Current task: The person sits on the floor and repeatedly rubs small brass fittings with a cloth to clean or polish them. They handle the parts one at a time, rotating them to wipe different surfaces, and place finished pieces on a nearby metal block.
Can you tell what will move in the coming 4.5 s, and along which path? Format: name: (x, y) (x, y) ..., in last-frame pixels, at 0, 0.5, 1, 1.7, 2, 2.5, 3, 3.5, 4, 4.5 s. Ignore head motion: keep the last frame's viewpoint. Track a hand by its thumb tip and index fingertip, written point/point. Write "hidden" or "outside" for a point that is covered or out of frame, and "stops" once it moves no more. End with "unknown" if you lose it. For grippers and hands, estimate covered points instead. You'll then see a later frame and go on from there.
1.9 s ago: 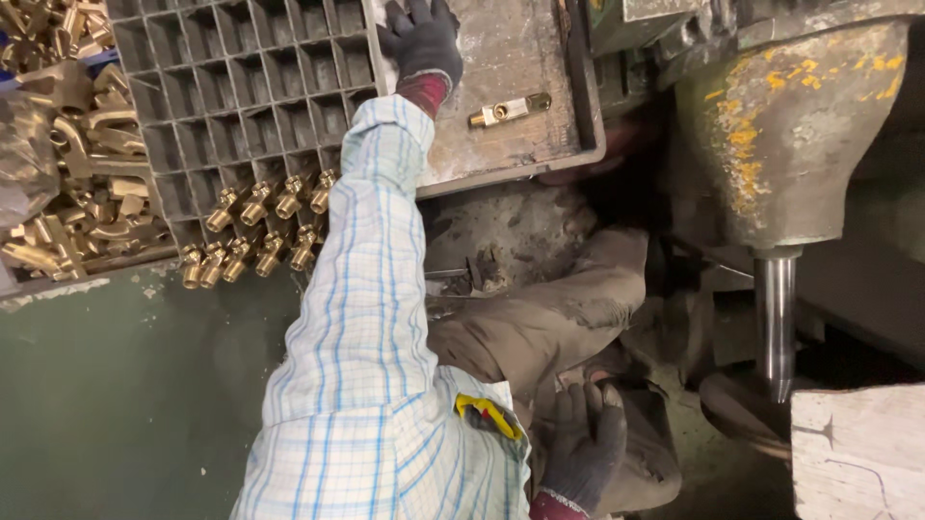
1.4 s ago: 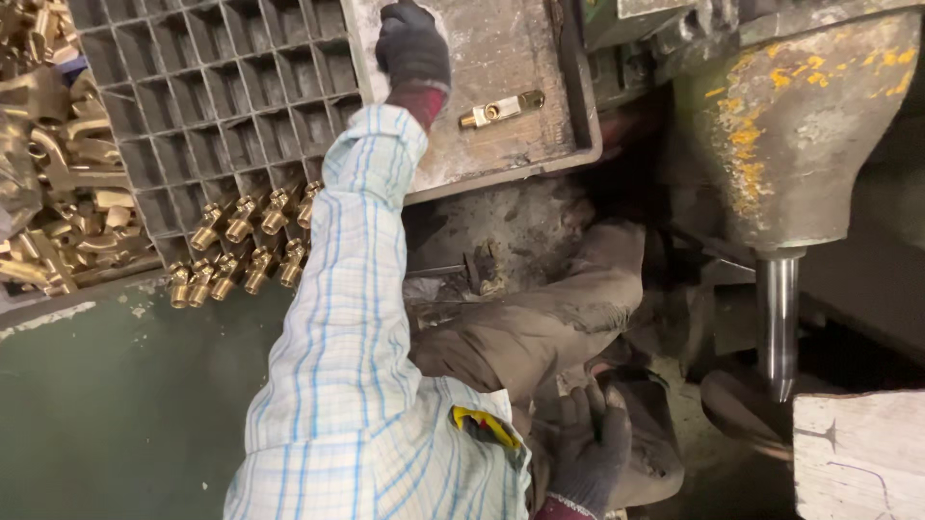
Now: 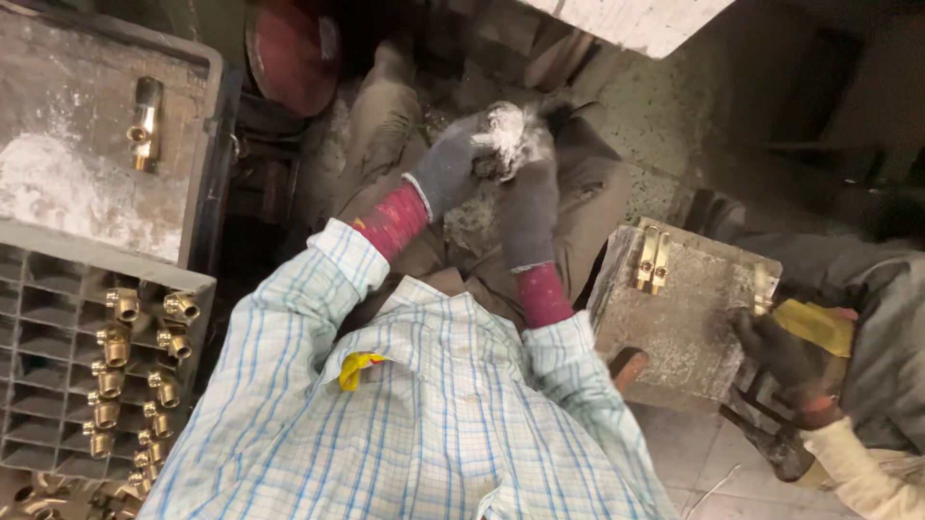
brass tap fitting: (181, 305) (181, 305) (181, 305) (181, 305) (181, 305) (149, 246) (359, 169) (486, 172) (497, 186) (487, 178)
left hand: (502, 148)/(513, 125) (528, 168)/(529, 120) (524, 163)/(523, 142) (286, 202)/(286, 202) (273, 251)/(272, 249) (295, 256)/(296, 256) (300, 242)/(296, 248) (389, 140)/(417, 153) (437, 152)/(449, 142) (434, 137)/(454, 126)
right hand: (505, 173)/(528, 142) (525, 158)/(526, 134) (518, 175)/(496, 152) (356, 176)/(348, 163) (172, 278)/(172, 256) (103, 296)/(109, 260) (369, 193)/(363, 183) (520, 210)/(521, 199) (520, 202)/(522, 193) (514, 210)/(515, 206)

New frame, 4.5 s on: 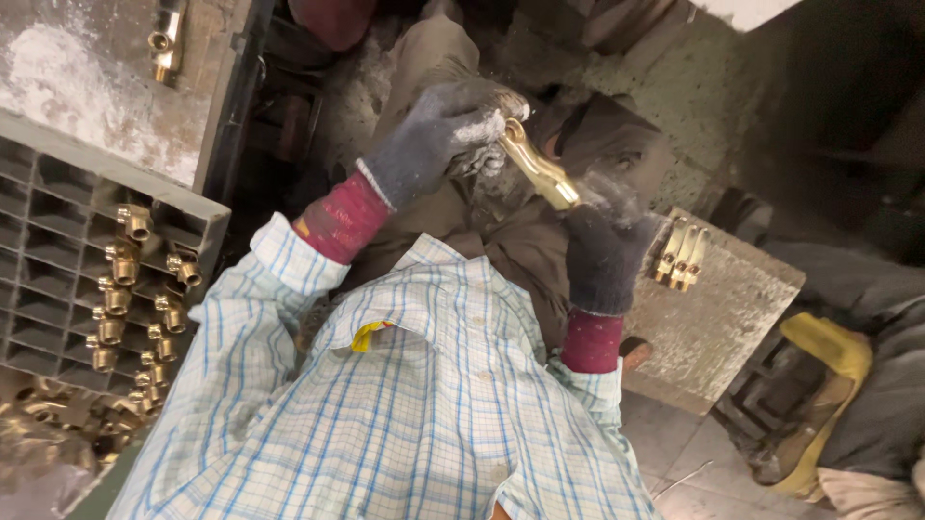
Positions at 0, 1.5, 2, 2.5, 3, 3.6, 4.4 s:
brass tap fitting: (538, 165) (539, 166) (571, 179) (584, 180) (593, 110) (602, 92) (588, 125)
left hand: (499, 122)/(521, 111) (533, 123)/(557, 105) (541, 128)/(566, 118) (554, 135)/(577, 121) (565, 73)/(575, 84) (567, 60)/(570, 70) (543, 91)/(561, 89)
right hand: (568, 206)/(571, 204) (497, 235)/(500, 221) (560, 210)/(562, 228) (567, 214)/(584, 190) (587, 119)/(606, 114) (592, 91)/(599, 87) (598, 150)/(613, 109)

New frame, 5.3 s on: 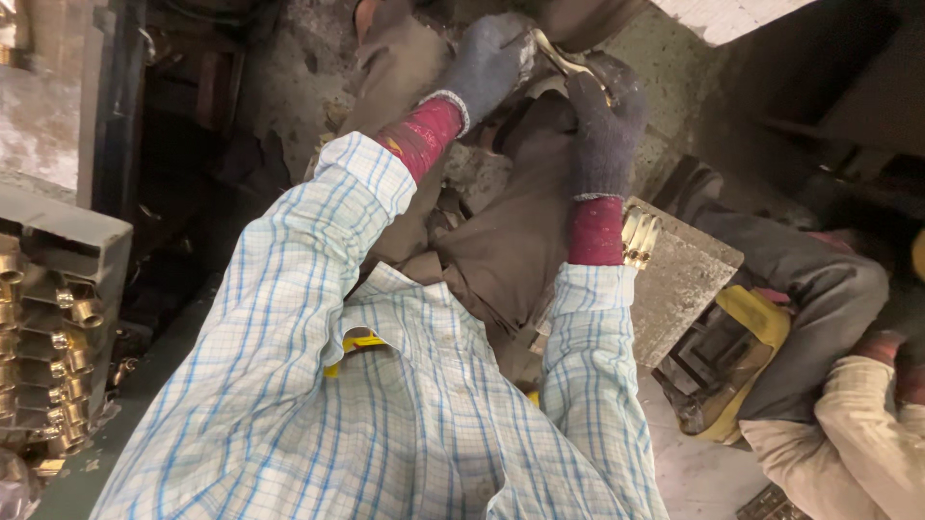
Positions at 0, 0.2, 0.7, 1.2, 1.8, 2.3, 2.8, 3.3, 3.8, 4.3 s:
brass tap fitting: (569, 65) (567, 60) (563, 60) (559, 54) (556, 56) (558, 62) (546, 177) (548, 151) (566, 87) (552, 58)
left hand: (535, 38)/(539, 49) (536, 36)/(540, 48) (534, 38)/(535, 53) (532, 35)/(538, 49) (531, 41)/(539, 50) (536, 46)/(539, 59) (550, 129)/(575, 123) (543, 97)/(563, 98) (540, 41)/(544, 59) (523, 42)/(524, 56)
right hand: (579, 82)/(586, 63) (579, 81)/(588, 60) (578, 84)/(585, 65) (576, 81)/(583, 67) (578, 85)/(585, 74) (580, 89)/(590, 69) (503, 214)/(566, 184) (521, 179)/(572, 150) (553, 102)/(562, 88) (552, 79)/(560, 69)

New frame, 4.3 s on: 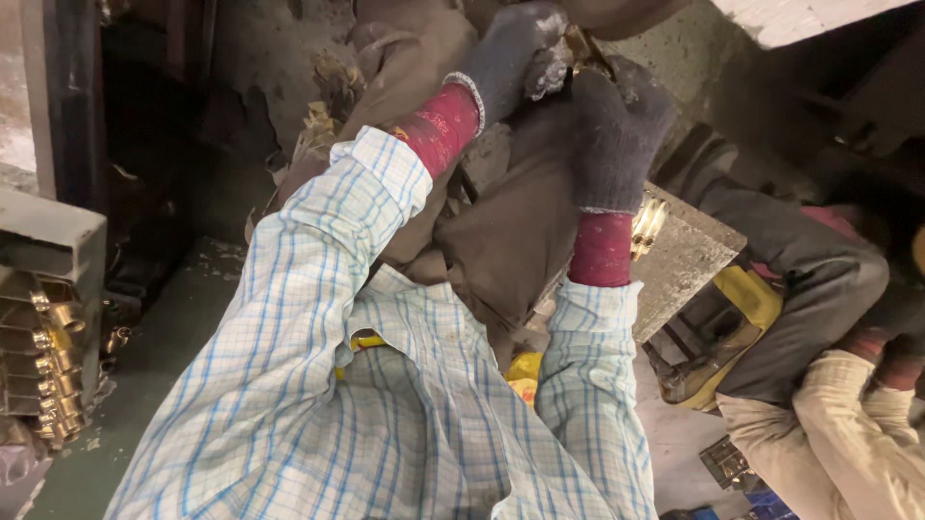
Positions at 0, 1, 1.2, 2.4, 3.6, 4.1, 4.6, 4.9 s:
brass tap fitting: (587, 52) (551, 206) (554, 206) (582, 121) (560, 141) (566, 179) (556, 180) (554, 182)
left hand: (556, 27)/(555, 43) (564, 180)/(599, 159) (587, 163)/(605, 162) (565, 63)/(573, 77) (568, 79)/(584, 84) (559, 128)/(593, 98) (528, 141)/(591, 113) (528, 133)/(583, 116)
right hand: (587, 81)/(596, 70) (479, 260)/(488, 251) (495, 261)/(494, 257) (564, 161)/(584, 142) (512, 209)/(521, 189) (497, 262)/(518, 243) (492, 255)/(495, 255) (481, 265)/(494, 271)

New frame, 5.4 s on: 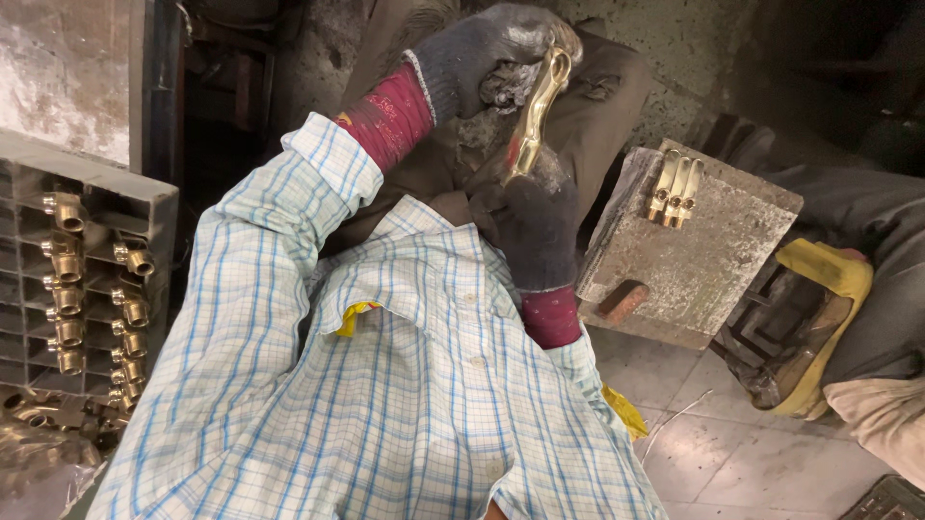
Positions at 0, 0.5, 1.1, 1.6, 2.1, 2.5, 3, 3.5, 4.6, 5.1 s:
brass tap fitting: (536, 116) (536, 114) (547, 110) (568, 37) (588, 13) (584, 6) (542, 76) (576, 18) (561, 8) (542, 100)
left hand: (490, 104)/(551, 55) (524, 73)/(557, 53) (541, 53)/(567, 47) (543, 0)/(540, 17) outside/(553, 1) (552, 4)/(553, 9) (531, 1)/(553, 7) outside/(547, 2) (527, 12)/(532, 23) (567, 37)/(584, 51)
right hand: (481, 195)/(495, 204) (491, 199)/(498, 189) (495, 192)/(506, 168) (555, 58)/(547, 68) (577, 19)/(576, 24) (563, 27)/(572, 6) (506, 142)/(539, 101) (560, 39)/(563, 35) (531, 46)/(533, 13) (473, 154)/(502, 107)

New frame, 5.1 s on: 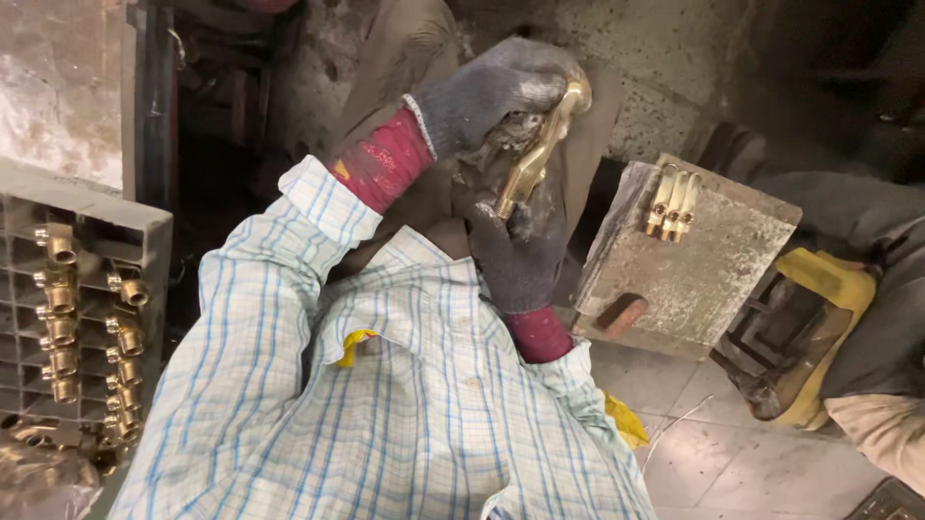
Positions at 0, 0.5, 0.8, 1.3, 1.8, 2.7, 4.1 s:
brass tap fitting: (539, 150) (550, 150) (550, 144) (580, 93) (586, 38) (601, 40) (595, 46)
left hand: (562, 94)/(579, 104) (575, 91)/(589, 100) (575, 87)/(589, 88) (553, 40)/(564, 43) (556, 23)/(565, 38) (556, 24)/(572, 40) (545, 18)/(559, 29)
right hand: (474, 201)/(501, 157) (476, 204)/(507, 159) (474, 197)/(506, 157) (570, 113)/(573, 99) (601, 69)/(602, 57) (629, 67)/(636, 53) (579, 71)/(584, 64)

